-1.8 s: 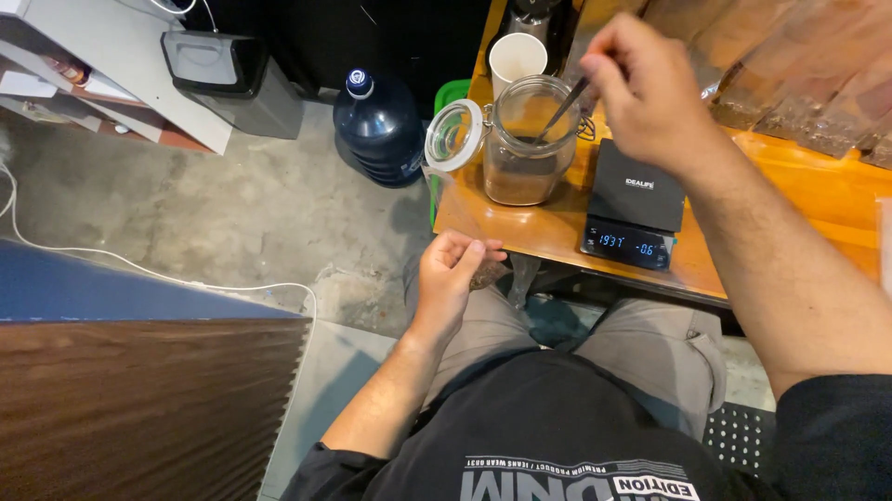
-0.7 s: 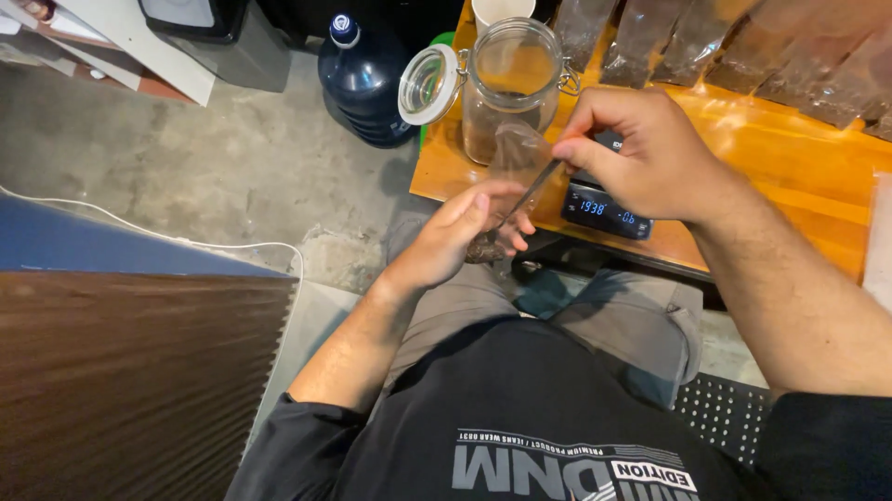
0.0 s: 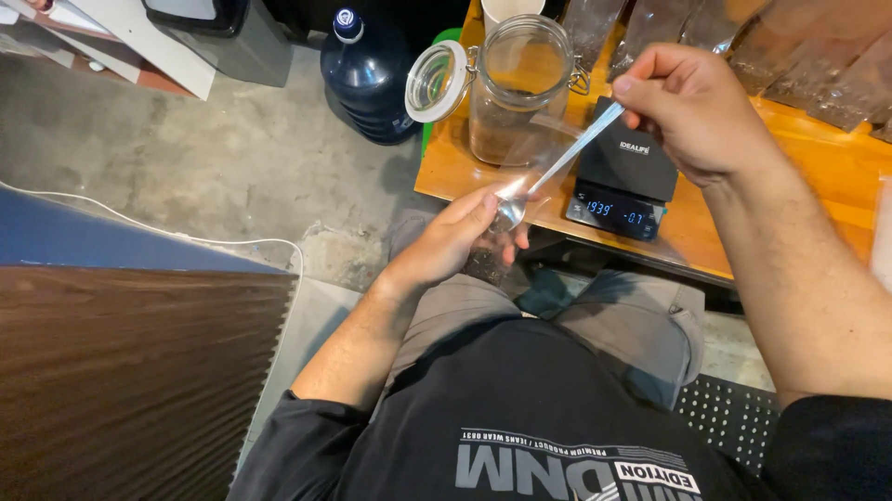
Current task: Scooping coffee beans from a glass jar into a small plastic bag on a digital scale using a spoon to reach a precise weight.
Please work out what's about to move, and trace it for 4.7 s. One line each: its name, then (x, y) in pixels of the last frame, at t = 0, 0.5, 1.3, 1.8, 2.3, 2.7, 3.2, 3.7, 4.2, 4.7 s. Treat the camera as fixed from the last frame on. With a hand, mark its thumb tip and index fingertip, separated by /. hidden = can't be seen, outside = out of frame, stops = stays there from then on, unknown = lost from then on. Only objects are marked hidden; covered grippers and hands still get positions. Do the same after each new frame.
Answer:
long metal spoon: (564, 157) (640, 4) (529, 72) stops
small clear plastic bag: (519, 192) (482, 185) (639, 174) (696, 129) (666, 141) (666, 141) (666, 141) (666, 141) (666, 141) (673, 134)
left hand: (497, 197)/(538, 184) (453, 192)/(488, 179) (554, 247)/(568, 226) (469, 272)/(466, 245) (458, 241)/(446, 216) (462, 236)/(450, 211) (462, 235)/(450, 210) (459, 236)/(445, 217) (461, 237)/(448, 216) (442, 217)/(431, 201)
right hand: (614, 87)/(632, 92) outside (649, 171)/(641, 179) (723, 115)/(717, 119) (767, 192)/(780, 182) (753, 199)/(755, 196) (750, 199)/(749, 197) (745, 201)/(744, 198) (743, 204)/(746, 196) (736, 162)/(735, 138)

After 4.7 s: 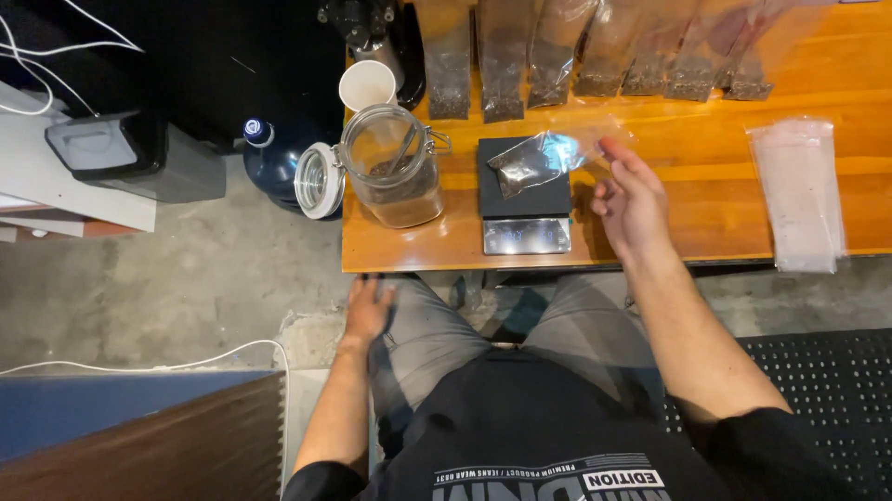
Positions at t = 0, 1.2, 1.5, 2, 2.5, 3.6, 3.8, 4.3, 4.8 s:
long metal spoon: (403, 149) (395, 153) (396, 152) (386, 133) (428, 100) (495, 66) (490, 96) (484, 116) (479, 113)
small clear plastic bag: (551, 157) (372, 282) (370, 273) (362, 271) (370, 261) (411, 238) (415, 239) (429, 234) (423, 235)
left hand: (391, 282)/(378, 269) (392, 301)/(401, 300) (391, 303)/(394, 301) (381, 297)/(381, 292) (390, 293)/(391, 293) (418, 273)/(418, 266) (426, 275)/(425, 268) stops
right hand: (613, 164)/(606, 143) (391, 145)/(390, 153) (397, 143)/(398, 143) (357, 89)/(379, 121) (454, 11)/(443, 56) outside/(533, 12) outside/(524, 40) (532, 16)/(515, 59) (519, 21)/(503, 62)

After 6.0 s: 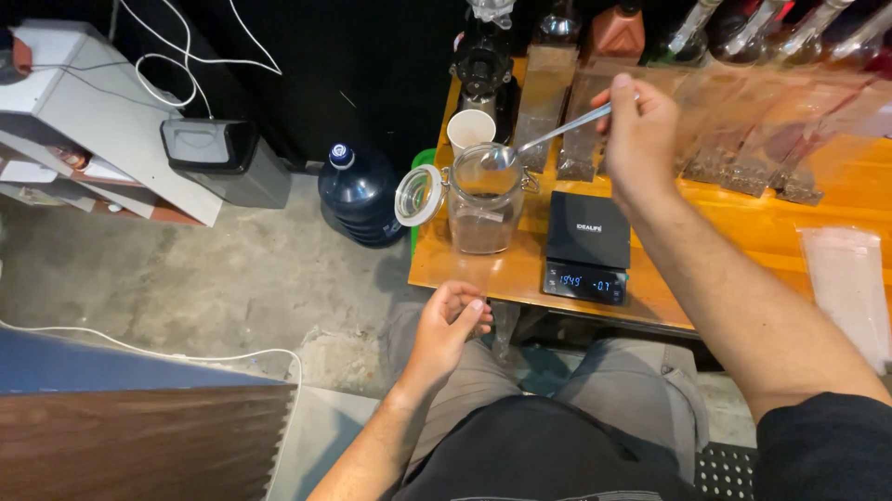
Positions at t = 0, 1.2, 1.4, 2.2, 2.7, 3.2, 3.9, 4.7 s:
long metal spoon: (551, 135) (491, 188) stops
small clear plastic bag: (477, 267) (605, 290) (601, 280) (600, 273) (592, 286) (664, 241) (637, 229) (632, 232)
left hand: (479, 302)/(479, 296) (583, 327)/(586, 318) (585, 326)/(588, 310) (563, 315)/(563, 311) (553, 324)/(554, 305) (451, 344)/(445, 319) (434, 334)/(422, 308) (437, 332)/(422, 309)
right hand: (623, 78)/(594, 104) (619, 294)/(613, 296) (605, 300)/(596, 308) (602, 295)/(599, 315) (599, 295)/(580, 302) (673, 246)/(654, 242) (679, 228)/(688, 222) (659, 257)/(663, 246)

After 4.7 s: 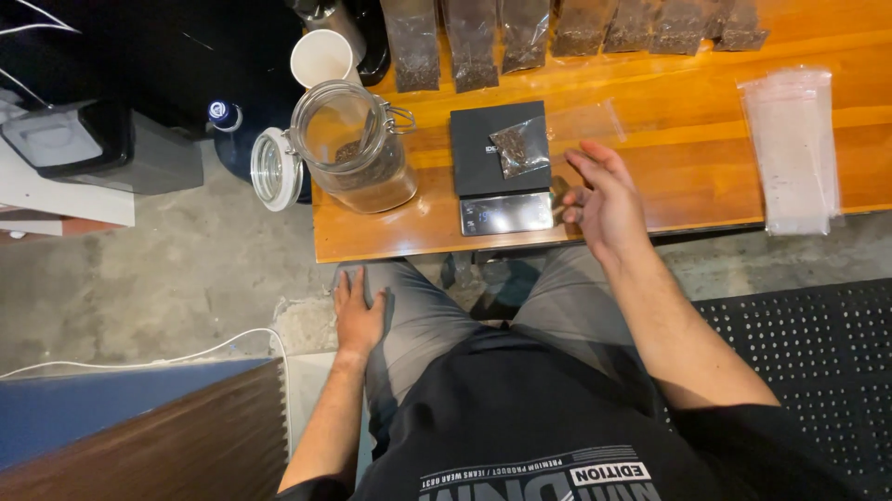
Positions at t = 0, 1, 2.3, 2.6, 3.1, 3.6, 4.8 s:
small clear plastic bag: (549, 141) (698, 23) (525, 18) (524, 15) (521, 10) stops
left hand: (380, 292)/(360, 271) (409, 317)/(401, 293) stops
right hand: (583, 165)/(587, 149) (729, 22)/(733, 13) (568, 31)/(573, 11) (533, 75)/(521, 85) (515, 63)/(507, 72) (486, 69)/(482, 89) (755, 206)/(784, 189)

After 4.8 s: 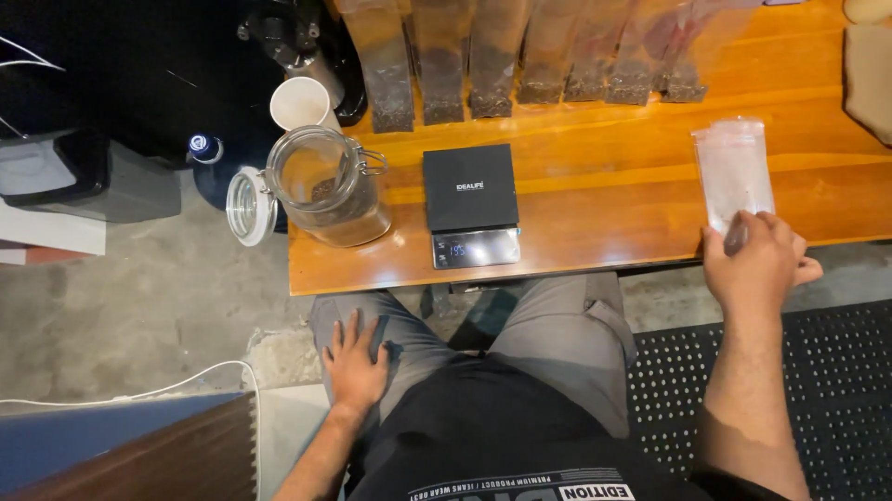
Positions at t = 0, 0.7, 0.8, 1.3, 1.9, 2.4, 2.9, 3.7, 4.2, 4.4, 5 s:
small clear plastic bag: (734, 174) (712, 180) (719, 181) (488, 229) (293, 322) (191, 334) (269, 311) (348, 328) (353, 339) (347, 332) (354, 315)
left hand: (385, 346)/(379, 320) (385, 347)/(379, 320) (386, 346)/(379, 319) (442, 351)/(474, 299) (301, 308)/(309, 294) (190, 326)/(191, 311) (309, 314)/(303, 316) (362, 326)/(343, 298) (338, 343)/(340, 319) (291, 334)/(291, 304) (387, 331)/(372, 290)
right hand: (710, 235)/(733, 220) (738, 220)/(730, 222) (744, 216)/(738, 214) (536, 294)/(524, 283) (429, 333)/(416, 325) (459, 318)/(447, 324) (373, 348)/(369, 307) (353, 350)/(355, 345) (408, 324)/(369, 318) (412, 324)/(379, 314) (376, 307)/(356, 285)

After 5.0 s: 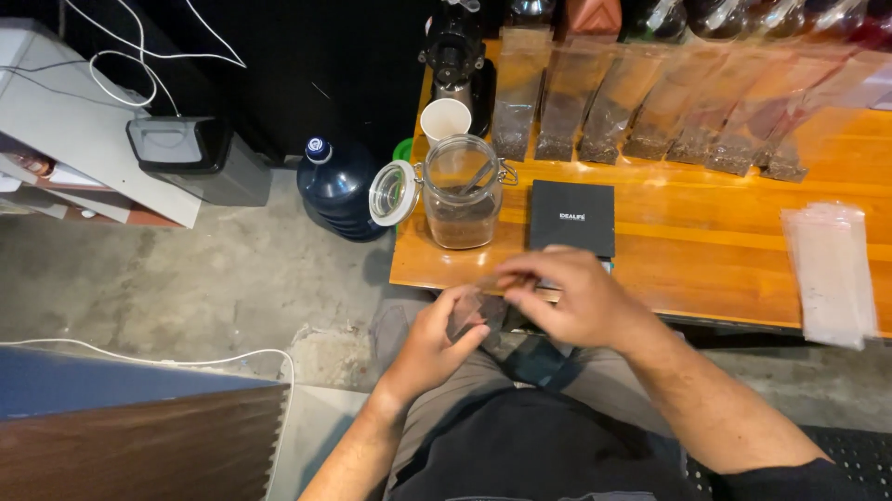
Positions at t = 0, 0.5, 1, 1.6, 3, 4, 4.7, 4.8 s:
long metal spoon: (478, 175) (469, 187) (456, 183) (449, 189) (502, 131) (498, 152) (459, 173) (459, 183)
small clear plastic bag: (474, 303) (442, 292) (425, 296) (421, 302) (440, 266) (463, 269) (366, 243) (356, 244)
left hand: (487, 330)/(481, 290) (462, 318)/(449, 296) (445, 317)/(438, 300) (445, 320)/(437, 302) (443, 278)/(454, 270) (469, 255)/(481, 247) (406, 272)/(391, 237) (396, 274)/(380, 240)
right hand: (505, 295)/(493, 273) (465, 166)/(473, 157) (467, 152)/(469, 161) (439, 177)/(442, 190) (539, 89)/(525, 102) (523, 93)/(512, 116) (456, 152)/(456, 153) (451, 168)/(458, 174)

